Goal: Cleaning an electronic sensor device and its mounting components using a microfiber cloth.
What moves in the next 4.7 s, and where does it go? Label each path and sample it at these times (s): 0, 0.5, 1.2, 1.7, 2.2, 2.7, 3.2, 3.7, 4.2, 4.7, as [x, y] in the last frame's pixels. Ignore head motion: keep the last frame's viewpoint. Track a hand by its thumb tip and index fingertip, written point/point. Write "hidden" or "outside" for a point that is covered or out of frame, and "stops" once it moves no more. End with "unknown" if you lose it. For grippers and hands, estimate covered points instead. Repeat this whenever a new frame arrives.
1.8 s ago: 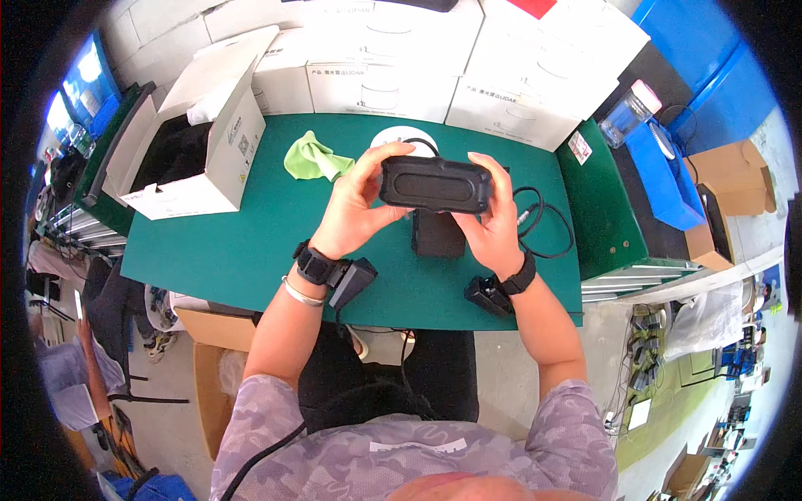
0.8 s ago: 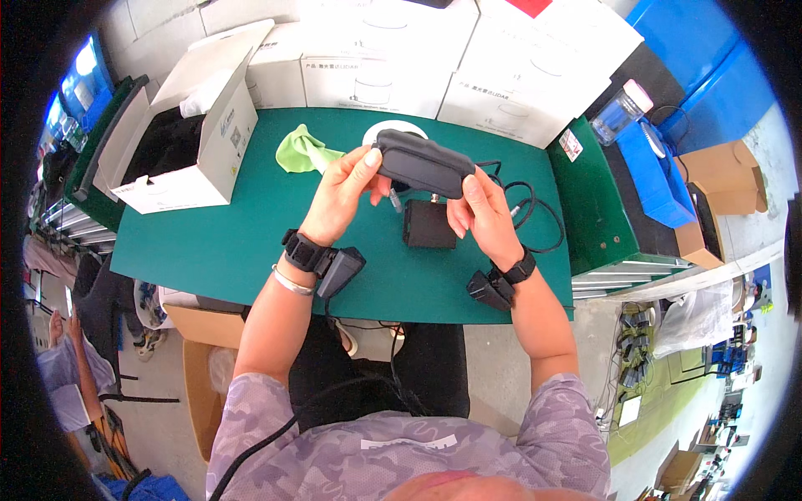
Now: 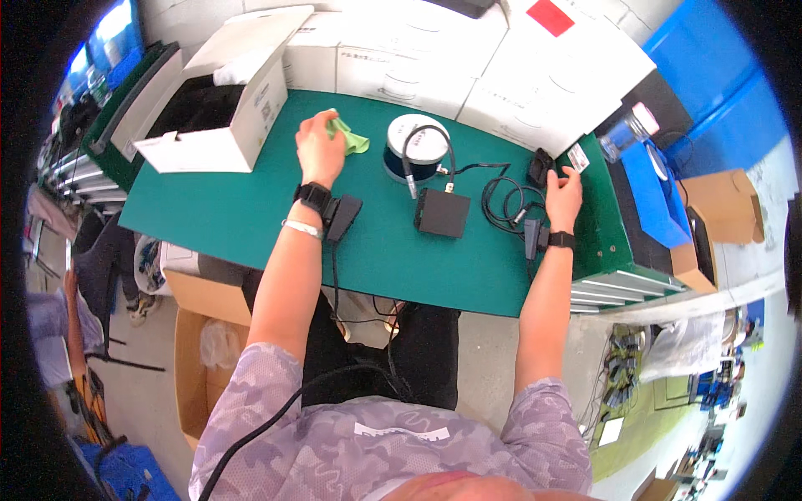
green microfiber cloth: [350, 138] [363, 133] [371, 158] [378, 150] [370, 156] [366, 147] [383, 163] [373, 154] [368, 139] [380, 171]
black interface box with short cable: [442, 213] [442, 213] [446, 202] [598, 276] [502, 276] [423, 212] [420, 218] [413, 238] [419, 240] [433, 224]
left hand: [335, 131]/[333, 114] [361, 126]/[358, 124] [367, 124]/[376, 121] [367, 117]/[380, 115] [366, 119]/[376, 116] [360, 113]/[382, 112] [387, 143]/[395, 142] [375, 119]/[386, 136] [363, 112]/[380, 121] [395, 137]/[398, 150]
right hand: [551, 173]/[565, 170] [447, 216]/[469, 175] [450, 189]/[446, 163] [614, 266]/[591, 228] [503, 266]/[504, 226] [422, 200]/[422, 173] [416, 204]/[421, 176] [404, 230]/[403, 201] [410, 233]/[404, 204] [418, 218]/[419, 189]

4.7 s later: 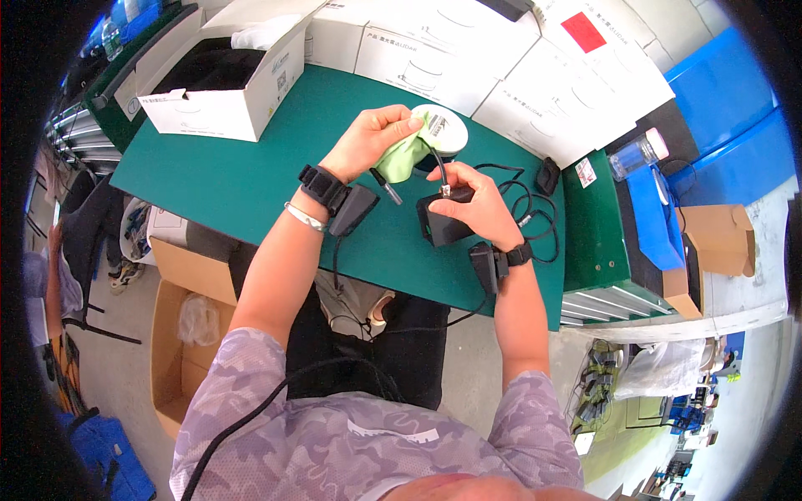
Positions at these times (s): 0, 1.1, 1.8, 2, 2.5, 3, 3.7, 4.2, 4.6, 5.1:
green microfiber cloth: [402, 155] [441, 168] [408, 139] [415, 131] [400, 121] [419, 142] [399, 134] [383, 114] [406, 136] [409, 149]
black interface box with short cable: [445, 218] [443, 223] [453, 202] [459, 194] [465, 192] [463, 188] [455, 205] [453, 200] [454, 205] [448, 223]
left hand: [418, 124]/[418, 138] [432, 175]/[445, 162] [406, 117]/[406, 121] [400, 107]/[412, 114] [383, 101]/[397, 107] [411, 123]/[424, 124] [392, 105]/[405, 115] [369, 95]/[382, 99] [410, 123]/[416, 123] [415, 127]/[426, 128]
right hand: [430, 209]/[433, 181] [427, 207]/[437, 192] [439, 191]/[446, 170] [447, 180]/[456, 161] [463, 175]/[468, 157] [465, 166]/[467, 154] [474, 156]/[456, 167] [475, 155]/[457, 164] [476, 154]/[456, 164] [446, 171]/[432, 178]

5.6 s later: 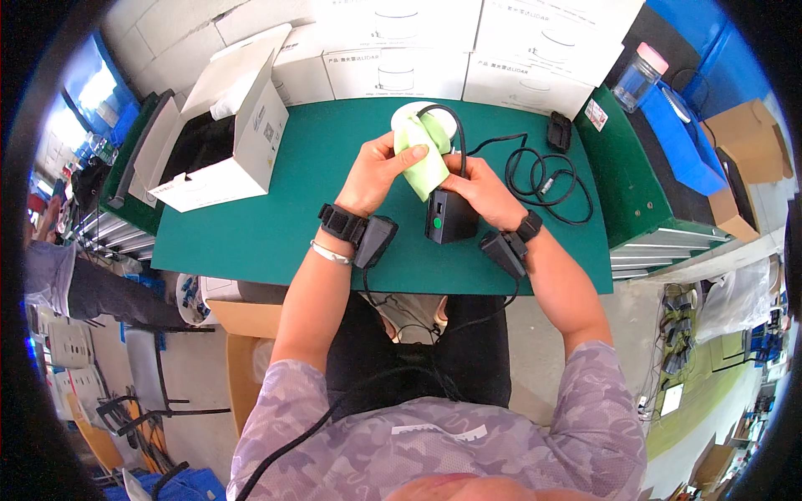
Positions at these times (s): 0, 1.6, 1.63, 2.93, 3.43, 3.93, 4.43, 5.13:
green microfiber cloth: [421, 153] [402, 141] [403, 141] [419, 152] [395, 142] [411, 152] [424, 151] [422, 153]
left hand: [422, 149]/[428, 142] [391, 125]/[401, 127] [395, 127]/[404, 128] [416, 147]/[425, 141] [387, 126]/[399, 120] [403, 134]/[417, 131] [423, 149]/[431, 142] [426, 153]/[430, 147]
right hand: [436, 178]/[428, 179] [441, 171]/[433, 176] [440, 172]/[432, 177] [432, 176]/[433, 181] [427, 187]/[438, 193] [429, 182]/[437, 190] [436, 170]/[432, 176] [439, 166]/[431, 167]

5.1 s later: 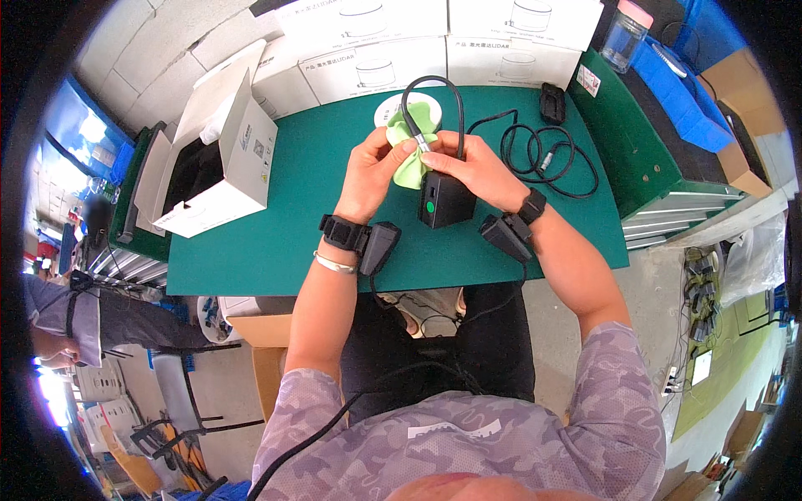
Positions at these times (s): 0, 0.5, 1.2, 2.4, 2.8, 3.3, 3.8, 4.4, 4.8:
green microfiber cloth: [409, 145] [412, 146] [404, 141] [394, 156] [404, 159] [400, 152] [420, 166] [405, 154] [405, 153]
black interface box with short cable: [446, 199] [445, 201] [447, 199] [454, 227] [443, 216] [451, 202] stops
left hand: [413, 145]/[417, 138] [415, 149]/[422, 141] [398, 140]/[410, 129] [379, 128]/[407, 131] [391, 131]/[416, 140] [394, 135]/[414, 145] [414, 144]/[432, 150] [400, 133]/[416, 137] [399, 135]/[414, 134]
right hand: [426, 156]/[420, 159] [426, 161]/[423, 163] [429, 155]/[422, 152] [447, 129]/[411, 140] [458, 121]/[415, 121] [484, 111]/[438, 109] [489, 107]/[442, 102] [469, 122]/[435, 102] [457, 130]/[429, 109]

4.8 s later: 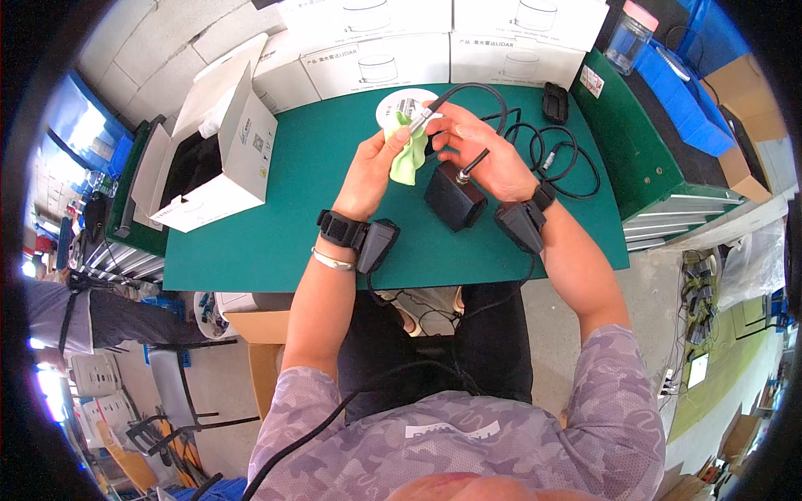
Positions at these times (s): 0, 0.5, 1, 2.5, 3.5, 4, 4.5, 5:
left hand: [402, 131]/[417, 131] [414, 141]/[426, 141] [399, 131]/[423, 137] [420, 149]/[431, 141] [406, 146]/[423, 132] [424, 150]/[428, 128] [403, 140]/[416, 127] [411, 144]/[419, 132]
right hand: [461, 127]/[433, 105] [467, 120]/[422, 115] [470, 111]/[429, 116] [465, 115]/[432, 122] [469, 110]/[434, 116] [466, 114]/[429, 123] [474, 107]/[435, 115] [468, 110]/[429, 119]

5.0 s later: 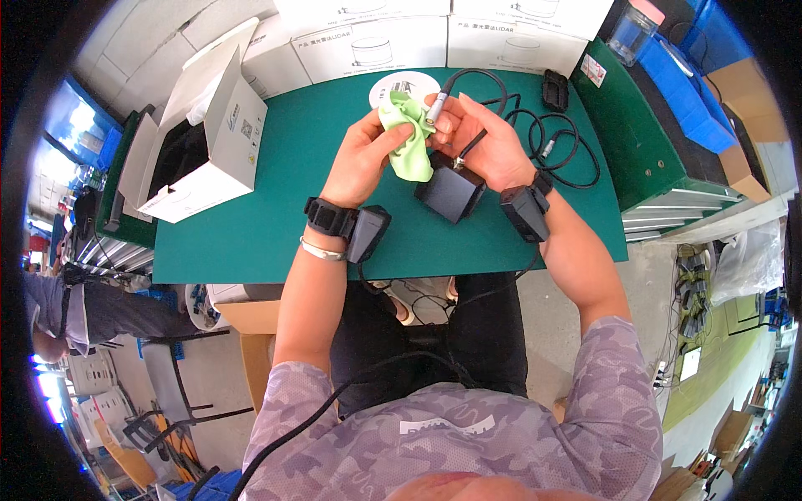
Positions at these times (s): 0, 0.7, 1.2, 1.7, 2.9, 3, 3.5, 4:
left hand: [406, 128]/[415, 115] [396, 129]/[414, 113] [414, 129]/[412, 111] [409, 129]/[406, 116] [409, 123]/[410, 110] [415, 127]/[415, 113] [424, 137]/[421, 119] [418, 136]/[408, 124]
right hand: [466, 94]/[425, 102] [469, 92]/[428, 95] [464, 97]/[423, 101] [461, 100]/[419, 104] [462, 97]/[423, 102] [461, 97]/[423, 102] [447, 113]/[429, 113] [446, 116]/[426, 112]

